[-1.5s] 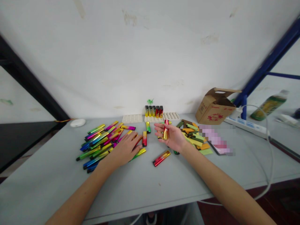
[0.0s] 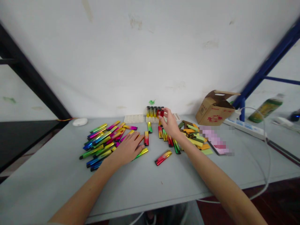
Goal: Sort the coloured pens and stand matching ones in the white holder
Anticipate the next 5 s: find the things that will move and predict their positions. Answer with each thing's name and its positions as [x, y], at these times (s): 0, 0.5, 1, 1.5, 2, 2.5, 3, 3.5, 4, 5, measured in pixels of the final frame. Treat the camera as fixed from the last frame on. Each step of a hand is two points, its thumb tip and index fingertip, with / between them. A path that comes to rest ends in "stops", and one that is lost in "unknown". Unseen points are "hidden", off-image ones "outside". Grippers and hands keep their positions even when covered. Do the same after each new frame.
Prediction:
red and gold lighter: [161, 116] [156, 112] stops
red and gold lighter: [160, 133] [160, 133] [160, 133] [160, 133] [160, 133] [156, 136] [156, 138] [165, 122] [170, 128] [173, 129]
right hand: [160, 117]/[160, 110] [154, 111]/[156, 110] [155, 111]/[156, 109] [161, 114]/[159, 108] [171, 133]/[164, 133] [158, 141]/[158, 142] [158, 142]/[158, 142] [165, 127]/[164, 126] [166, 132]/[163, 127] [175, 120]/[175, 133]

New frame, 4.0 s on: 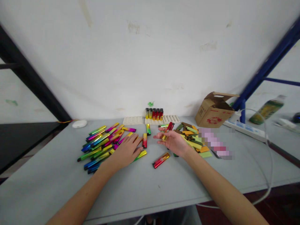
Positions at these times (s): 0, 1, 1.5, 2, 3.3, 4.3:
right hand: [164, 135]/[161, 129] [173, 122]/[173, 135] [172, 126]/[174, 136] [171, 127]/[173, 135] [173, 124]/[170, 135] [164, 130]/[166, 121]

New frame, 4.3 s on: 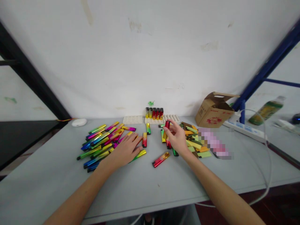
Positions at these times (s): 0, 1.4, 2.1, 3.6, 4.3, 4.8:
red and gold lighter: [166, 129] [152, 113] stops
red and gold lighter: [161, 159] hidden hidden [161, 159] [165, 133] [162, 123]
right hand: [164, 129]/[166, 121] [151, 113]/[152, 109] [153, 113]/[151, 111] [162, 160]/[157, 153] [162, 133]/[159, 131] [164, 114]/[159, 126]

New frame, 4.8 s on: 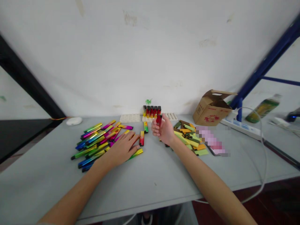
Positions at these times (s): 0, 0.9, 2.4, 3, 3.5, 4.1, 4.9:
right hand: [161, 113]/[156, 124] [165, 117]/[155, 120] [162, 117]/[163, 126] [161, 119]/[162, 127] [160, 121]/[160, 128] [160, 120]/[155, 123] [157, 119]/[157, 115]

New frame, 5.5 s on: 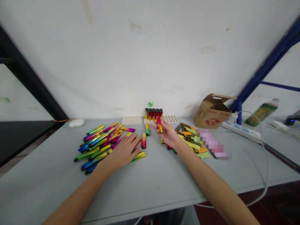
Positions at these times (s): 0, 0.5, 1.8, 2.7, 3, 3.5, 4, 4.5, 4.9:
red and gold lighter: [160, 125] [153, 119] [147, 116] stops
red and gold lighter: [144, 141] [144, 141] [144, 141] [144, 141] [144, 141] [144, 141] [147, 143] [150, 145] [159, 133]
right hand: [160, 121]/[160, 119] [153, 119]/[154, 113] [150, 116]/[148, 109] [159, 134]/[157, 133] [151, 144]/[147, 137] [161, 135]/[157, 133] [149, 146]/[140, 145] [151, 145]/[148, 144] [157, 130]/[155, 130]

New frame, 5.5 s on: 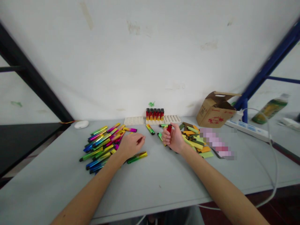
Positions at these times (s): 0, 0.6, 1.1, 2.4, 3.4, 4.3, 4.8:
red and gold lighter: [169, 130] [167, 130] [167, 131] [168, 122] [163, 117] stops
left hand: [144, 138]/[142, 143] [144, 138]/[142, 143] [144, 138]/[142, 143] [145, 139]/[146, 143] [145, 139]/[145, 143] [135, 131]/[135, 132] [134, 130]/[136, 132]
right hand: [169, 123]/[170, 134] [166, 125]/[167, 133] [166, 126]/[167, 133] [166, 123]/[168, 116] [164, 116]/[164, 114] [151, 147]/[147, 143] [147, 148]/[141, 144]

